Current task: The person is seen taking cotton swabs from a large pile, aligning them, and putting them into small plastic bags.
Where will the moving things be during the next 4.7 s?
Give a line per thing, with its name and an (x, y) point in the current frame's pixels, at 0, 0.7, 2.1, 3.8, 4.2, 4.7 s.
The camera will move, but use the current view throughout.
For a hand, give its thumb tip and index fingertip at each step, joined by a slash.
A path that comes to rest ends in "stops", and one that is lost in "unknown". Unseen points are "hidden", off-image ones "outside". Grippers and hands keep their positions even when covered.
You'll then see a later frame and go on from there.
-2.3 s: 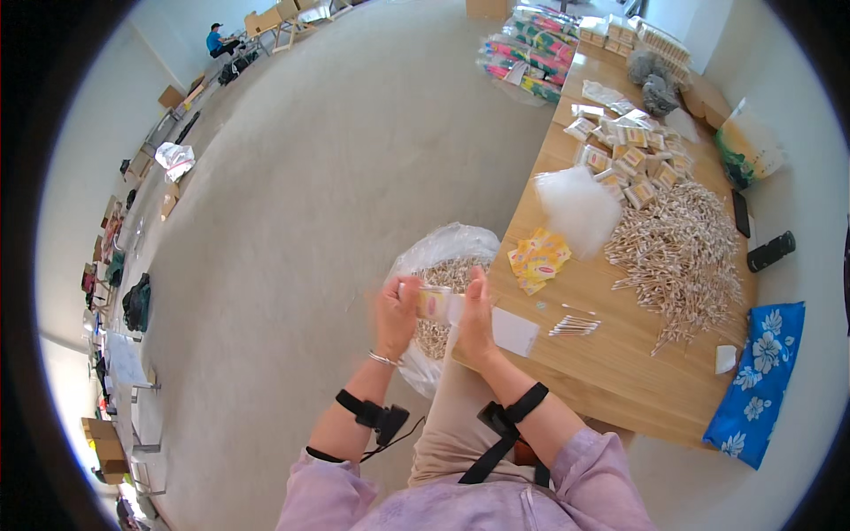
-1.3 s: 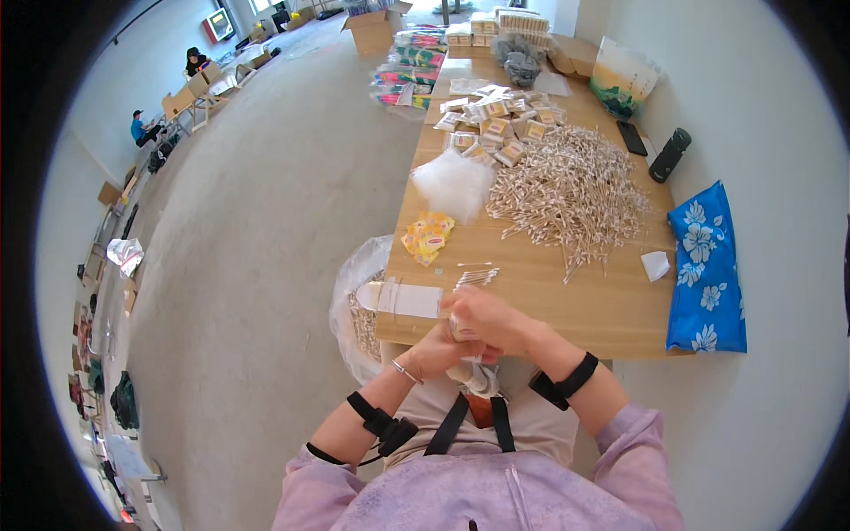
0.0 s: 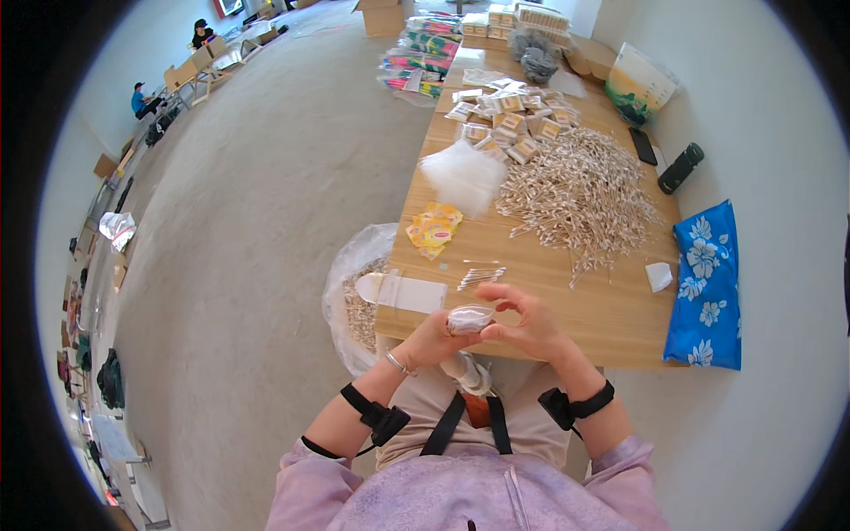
filled packet of cotton swabs: (469, 320) (489, 328) (494, 322) stops
left hand: (482, 338)/(487, 325) (485, 319)/(483, 320) (479, 326)/(487, 319) (483, 326)/(492, 311) (476, 329)/(490, 321) (485, 315)/(483, 307)
right hand: (485, 322)/(486, 309) (494, 322)/(495, 325) (506, 328)/(499, 315) (506, 325)/(505, 313) (507, 331)/(503, 318) (507, 324)/(505, 312)

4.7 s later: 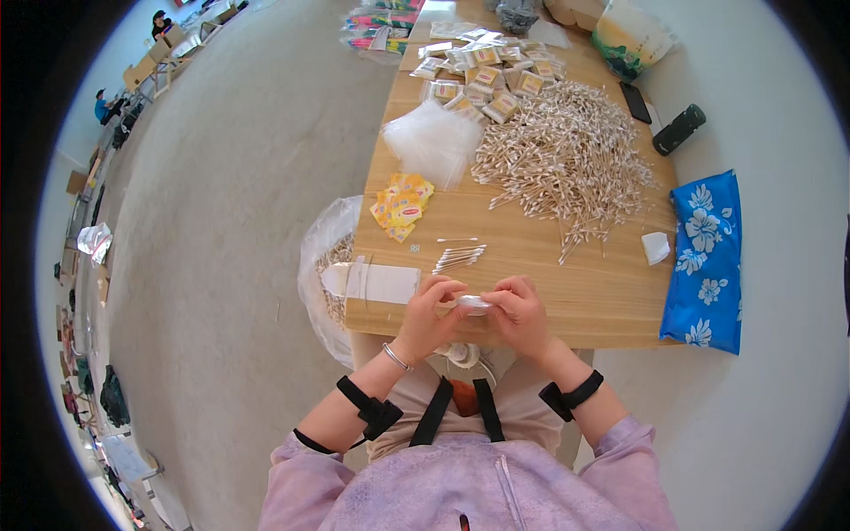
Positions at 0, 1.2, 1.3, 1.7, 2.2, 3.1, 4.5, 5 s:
filled packet of cotton swabs: (473, 305) (472, 306) (472, 305) (475, 306) (478, 304) (477, 315) (479, 336) (529, 91)
left hand: (466, 302)/(463, 294) (465, 306)/(461, 302) (465, 305)/(461, 301) (466, 306)/(464, 303) (472, 309)/(471, 300) (463, 321)/(471, 317) (491, 356)/(501, 337) (422, 286)/(422, 280)
right hand: (491, 310)/(487, 297) (481, 306)/(479, 302) (480, 306)/(480, 302) (486, 308)/(492, 303) (484, 307)/(487, 303) (486, 321)/(488, 317) (479, 317)/(473, 315) (530, 146)/(527, 152)

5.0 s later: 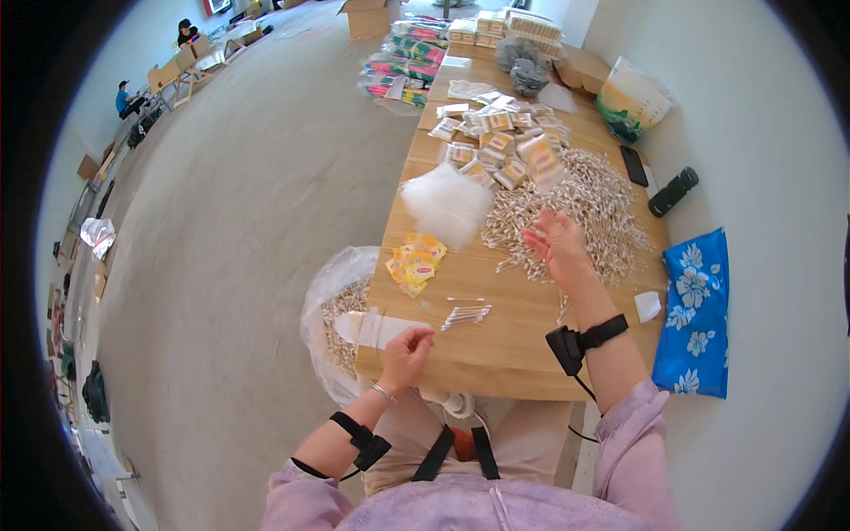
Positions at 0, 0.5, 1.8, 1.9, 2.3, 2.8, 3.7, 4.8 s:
small clear plastic bag: hidden (460, 221) (353, 315) (348, 309) (347, 307) (346, 309) (355, 319) (348, 319)
left hand: (430, 338)/(430, 332) (431, 346)/(432, 340) (362, 326)/(358, 321) (360, 326)/(356, 321) (353, 325)/(352, 324) (348, 324)/(353, 322) (351, 329)/(356, 329) (359, 330)/(363, 333)
right hand: (539, 214)/(535, 218) (467, 234)/(476, 226) (364, 319)/(372, 299) (363, 321)/(371, 301) (362, 325)/(367, 305) (366, 323)/(368, 305) (366, 327)/(365, 308) (363, 324)/(356, 304)

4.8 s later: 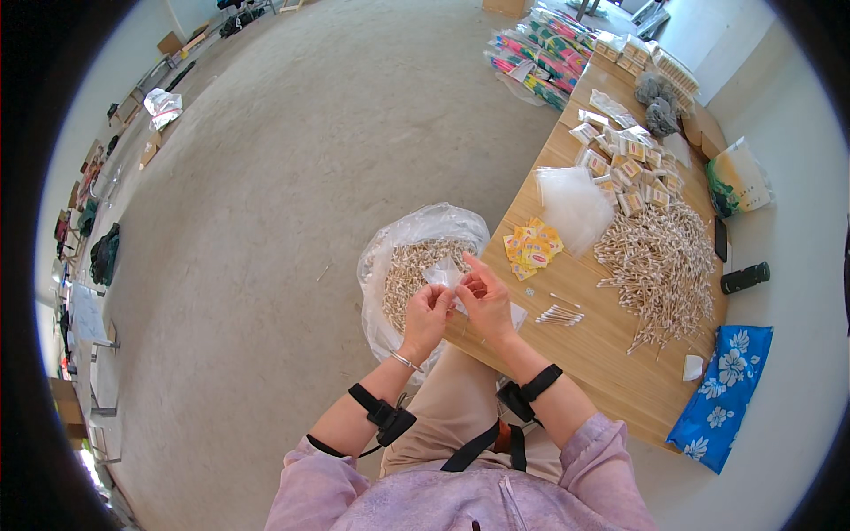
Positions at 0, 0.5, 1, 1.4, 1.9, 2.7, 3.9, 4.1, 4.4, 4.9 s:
small clear plastic bag: (444, 276) (450, 266) (437, 259) (426, 263) (417, 262) (419, 273) (430, 283) (435, 282) (433, 278) (422, 278)
small bunch of cotton swabs: (560, 315) (560, 315) (560, 315) (560, 315) (560, 315) (560, 315) (560, 315) (560, 315) (549, 312) (550, 330)
left hand: (451, 291)/(452, 295) (453, 292)/(433, 278) (438, 282)/(419, 274) (426, 282)/(413, 282) (417, 271)/(406, 277) (427, 290)/(432, 299) (442, 309)/(431, 309) (443, 306)/(444, 272) (437, 305)/(455, 273) (533, 339)/(552, 314)
right hand: (460, 287)/(460, 265) (456, 282)/(459, 276) (451, 284)/(454, 276) (444, 280)/(445, 280) (437, 282)/(437, 283) (452, 274)/(453, 274) (477, 278)/(476, 271) (527, 304)/(529, 285) (547, 325)/(564, 297) (549, 339)/(560, 320)

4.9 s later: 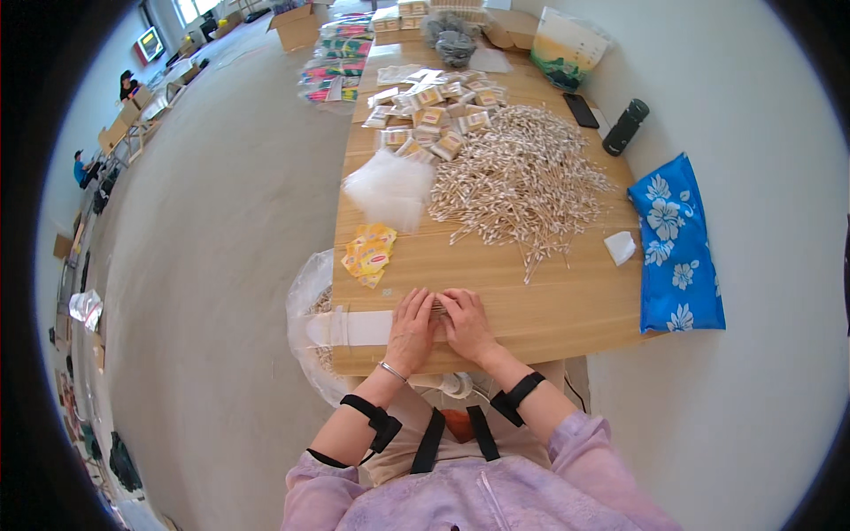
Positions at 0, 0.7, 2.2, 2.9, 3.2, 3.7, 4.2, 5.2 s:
left hand: (433, 325)/(432, 294) (409, 309)/(402, 291) (397, 301)/(400, 286) (401, 293)/(406, 277) (391, 292)/(396, 275) (401, 294)/(410, 278) (397, 296)/(407, 280) (445, 363)/(427, 322)
right hand: (446, 316)/(443, 294) (428, 330)/(437, 291) (439, 330)/(445, 287) (444, 287)/(444, 268) (453, 288)/(451, 270) (455, 289)/(450, 275) (432, 335)/(445, 293) unknown

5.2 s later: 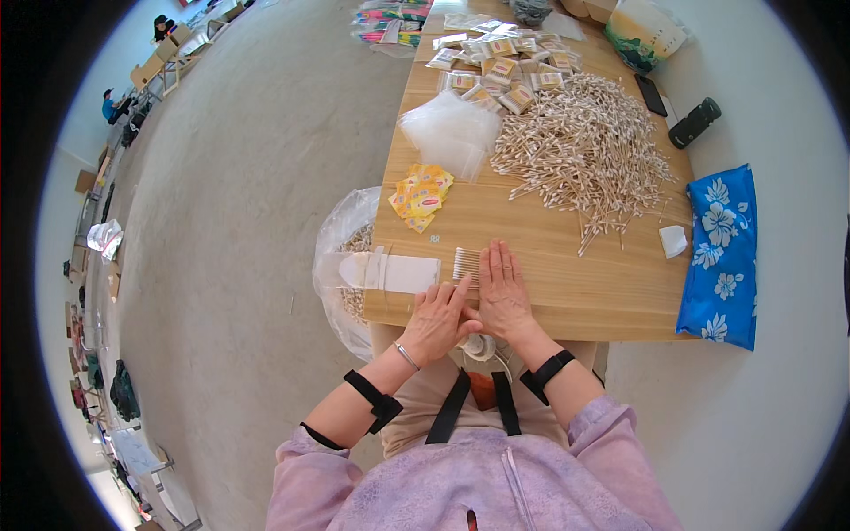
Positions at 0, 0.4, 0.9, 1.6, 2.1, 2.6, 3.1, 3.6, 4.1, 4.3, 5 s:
small bunch of cotton swabs: (467, 267) (467, 266) (468, 267) (469, 268) (471, 268) (471, 273) (464, 277) (460, 279) (415, 271) (401, 274) (400, 275)
left hand: (480, 325)/(468, 279) (481, 323)/(467, 275) (483, 315)/(468, 268) (478, 298)/(466, 260) (471, 292)/(465, 255) (466, 290)/(465, 255) (459, 248)/(459, 237) (443, 255)/(450, 238) (396, 247)/(406, 234) (379, 250)/(392, 237) (377, 285)/(375, 240)

